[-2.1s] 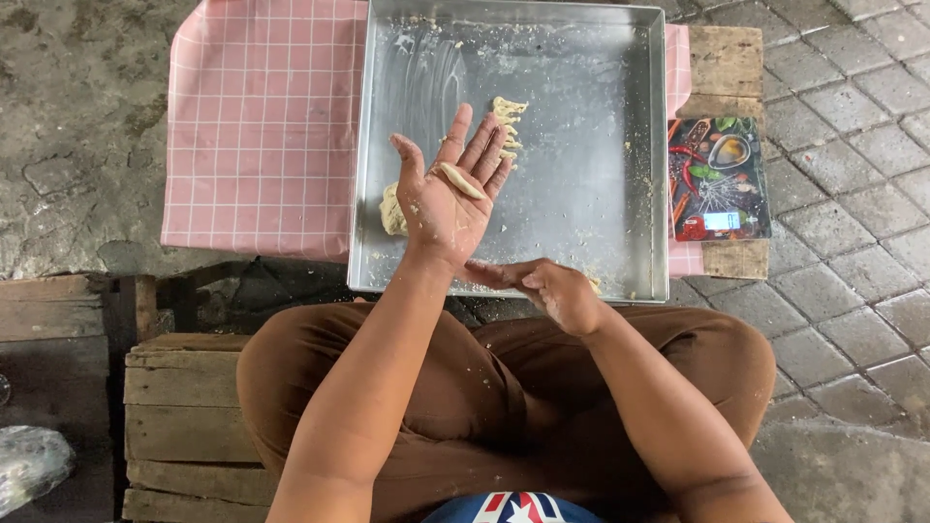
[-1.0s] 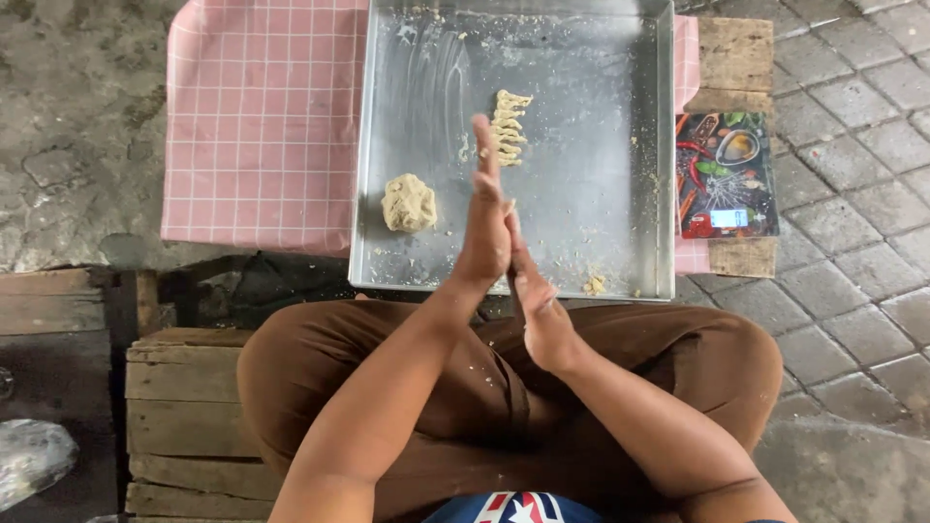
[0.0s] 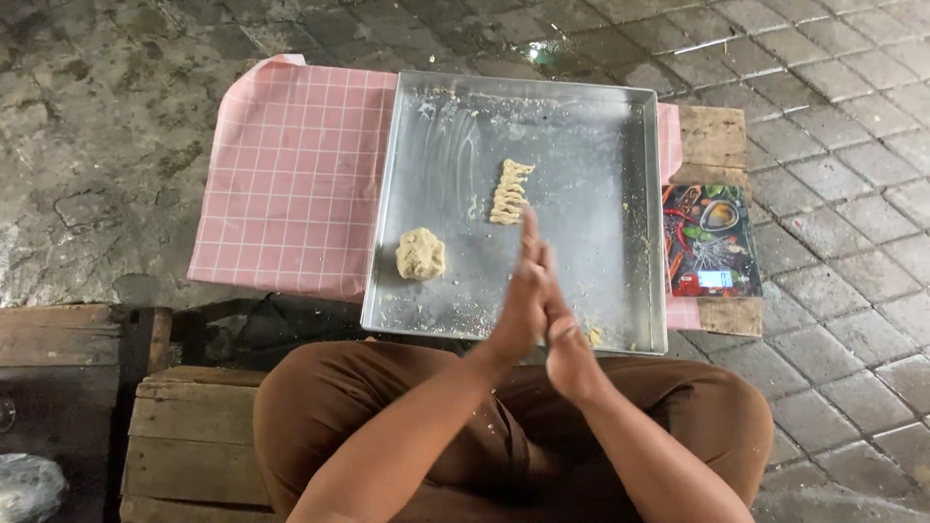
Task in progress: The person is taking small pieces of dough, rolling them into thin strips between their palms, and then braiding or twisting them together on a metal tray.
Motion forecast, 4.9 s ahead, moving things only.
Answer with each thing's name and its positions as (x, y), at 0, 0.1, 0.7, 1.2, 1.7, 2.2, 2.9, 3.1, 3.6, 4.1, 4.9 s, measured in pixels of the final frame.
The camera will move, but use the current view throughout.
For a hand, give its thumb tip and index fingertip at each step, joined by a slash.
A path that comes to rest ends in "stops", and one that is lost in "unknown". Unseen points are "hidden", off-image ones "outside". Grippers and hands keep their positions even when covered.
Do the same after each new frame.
small dough strip: hidden hidden hidden (563, 249) (560, 219) hidden hidden hidden (543, 256) (537, 262) (528, 272)
left hand: (520, 259)/(515, 207) (534, 258)/(542, 220) (468, 219)/(535, 203) (419, 188)/(453, 156) (397, 188)/(442, 156) (444, 192)/(467, 169) (463, 194)/(478, 177) (466, 193)/(478, 177) (499, 217)/(491, 197) (532, 313)/(528, 273) (520, 294)/(520, 264)
right hand: (569, 324)/(523, 248) (587, 315)/(551, 240) (553, 274)/(554, 245) (569, 260)/(565, 235) (542, 237)/(568, 210) (540, 277)/(548, 251) (519, 262)/(547, 233) (511, 292)/(541, 260) (553, 242)/(556, 218) (540, 273)/(537, 277) (534, 302)/(535, 262)

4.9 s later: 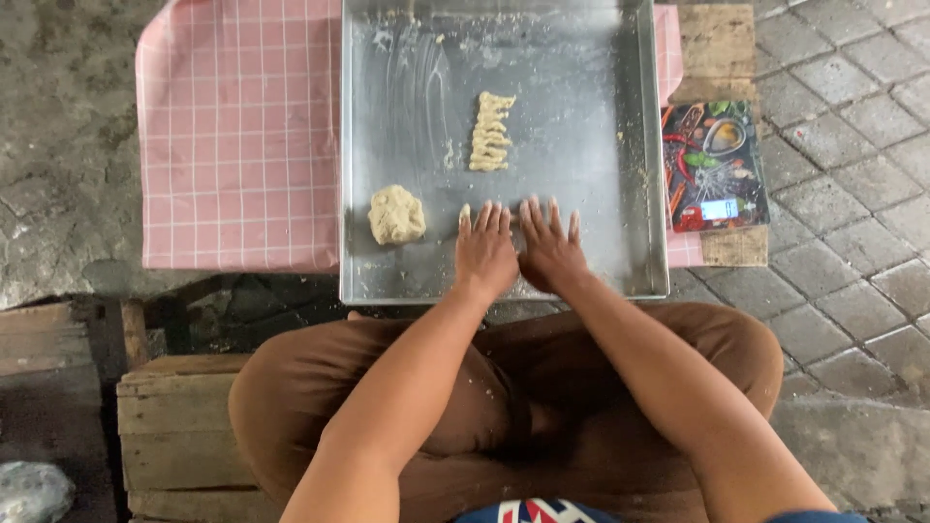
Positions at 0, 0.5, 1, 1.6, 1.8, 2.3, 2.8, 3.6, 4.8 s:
left hand: (508, 245)/(506, 212) (504, 241)/(496, 210) (490, 235)/(487, 203) (504, 256)/(506, 215) (498, 246)/(503, 207) (491, 242)/(500, 199) (498, 245)/(501, 204) (486, 245)/(498, 204) (485, 238)/(493, 211)
right hand: (524, 252)/(521, 207) (524, 239)/(529, 197) (513, 240)/(511, 200) (520, 251)/(517, 218) (518, 239)/(518, 204) (515, 235)/(527, 193) (519, 235)/(517, 195) (518, 235)/(527, 199) (519, 247)/(523, 209)

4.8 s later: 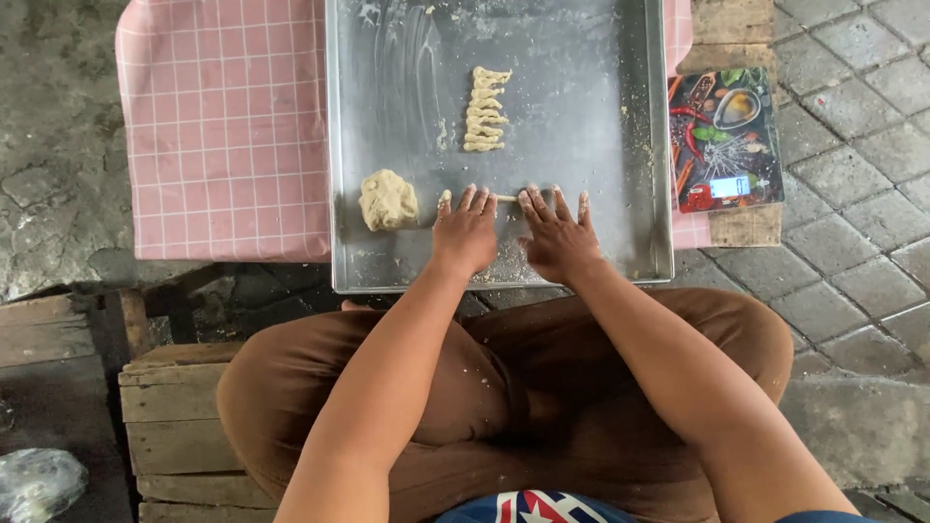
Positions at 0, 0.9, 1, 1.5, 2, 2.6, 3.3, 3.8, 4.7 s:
small dough strip: (506, 199) hidden hidden hidden (519, 214) (503, 204) (512, 220) (511, 205) (505, 203)
left hand: (483, 228)/(492, 199) (507, 245)/(507, 206) (507, 248)/(510, 214) (516, 250)/(509, 210) (496, 227)/(495, 211) (486, 205)/(485, 210) (504, 242)/(502, 197) (494, 244)/(495, 201) (491, 240)/(491, 207)
right hand: (519, 237)/(523, 197) (527, 242)/(520, 205) (532, 250)/(523, 213) (536, 245)/(528, 206) (547, 240)/(538, 217) (531, 212)/(526, 210) (516, 230)/(519, 190) (519, 242)/(524, 198) (505, 231)/(519, 188)

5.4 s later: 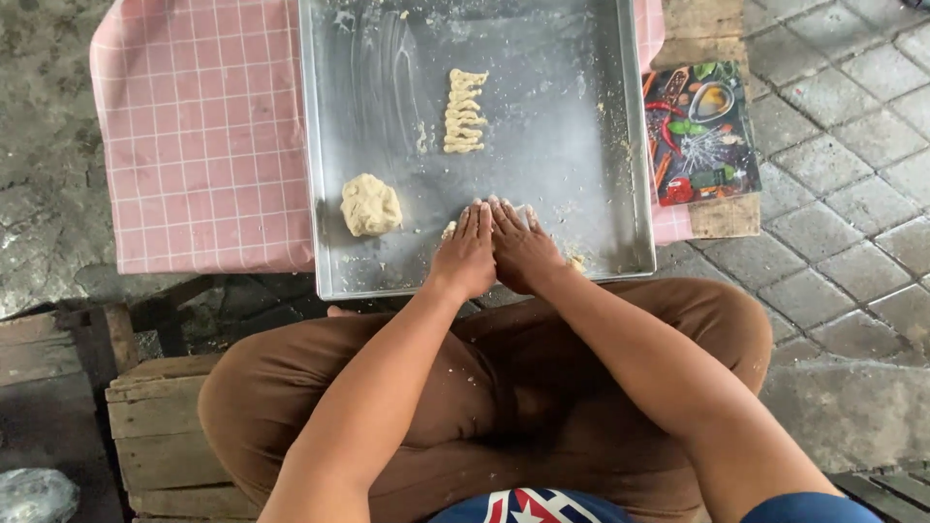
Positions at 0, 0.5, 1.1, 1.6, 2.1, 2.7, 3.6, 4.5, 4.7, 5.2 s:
left hand: (482, 255)/(483, 211) (482, 250)/(476, 210) (483, 252)/(489, 208) (482, 243)/(476, 201) (466, 242)/(464, 202) (464, 218)/(463, 191) (487, 239)/(475, 201) (480, 236)/(467, 198) (478, 241)/(464, 201) (465, 230)/(459, 193)
right hand: (495, 257)/(485, 216) (503, 253)/(495, 212) (511, 244)/(501, 201) (501, 237)/(504, 194) (510, 235)/(514, 194) (489, 235)/(485, 195) (497, 239)/(488, 201) (497, 231)/(505, 189) (500, 238)/(509, 196) (498, 235)/(518, 189)

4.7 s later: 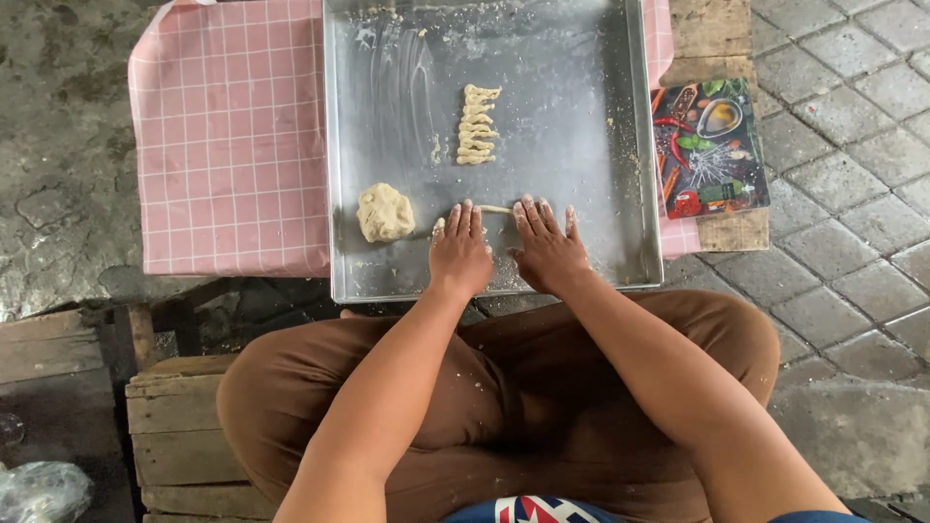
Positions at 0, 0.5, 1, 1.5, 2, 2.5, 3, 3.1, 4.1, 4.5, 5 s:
left hand: (488, 250)/(475, 211) (475, 239)/(469, 203) (470, 233)/(461, 194) (476, 245)/(478, 206) (471, 240)/(473, 201) (472, 242)/(467, 204) (467, 239)/(457, 198) (466, 238)/(457, 197) (489, 242)/(486, 202) stops
right hand: (509, 247)/(519, 207) (507, 245)/(527, 200) (503, 233)/(529, 190) (494, 240)/(492, 206) (491, 235)/(500, 199) (494, 240)/(510, 199) (495, 245)/(519, 201) (495, 243)/(519, 198) (510, 241)/(525, 197) (504, 234)/(514, 190) (503, 239)/(512, 198)

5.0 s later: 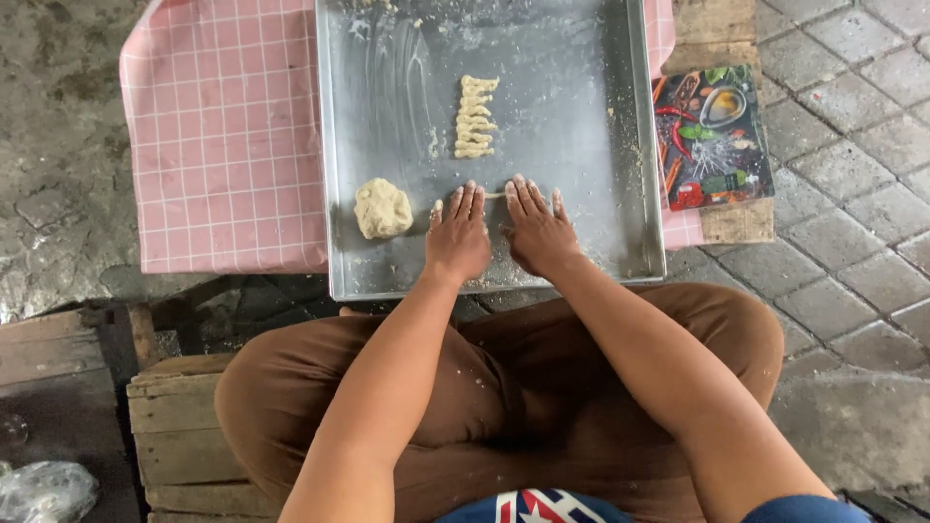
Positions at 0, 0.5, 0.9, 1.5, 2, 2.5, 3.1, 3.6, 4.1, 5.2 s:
small dough strip: (496, 195) (493, 197) (493, 197) (488, 197) (492, 197) (495, 181) (502, 168) (506, 166) (506, 172) (487, 199)
left hand: (482, 232)/(478, 194) (478, 231)/(466, 191) (449, 212)/(447, 201) (462, 198)/(467, 199) (487, 201)/(492, 198) (488, 175)/(493, 184) (496, 178)/(493, 166) (492, 164)/(495, 166) (496, 185)/(496, 168) (473, 201)/(481, 195)
right hand: (501, 232)/(509, 189) (511, 234)/(520, 192) (542, 208)/(535, 194) (514, 204)/(513, 195) (504, 204)/(497, 193) (508, 191)/(507, 180) (525, 162)/(522, 155) (525, 167)/(520, 161) (526, 158)/(521, 161) (499, 203)/(498, 195)

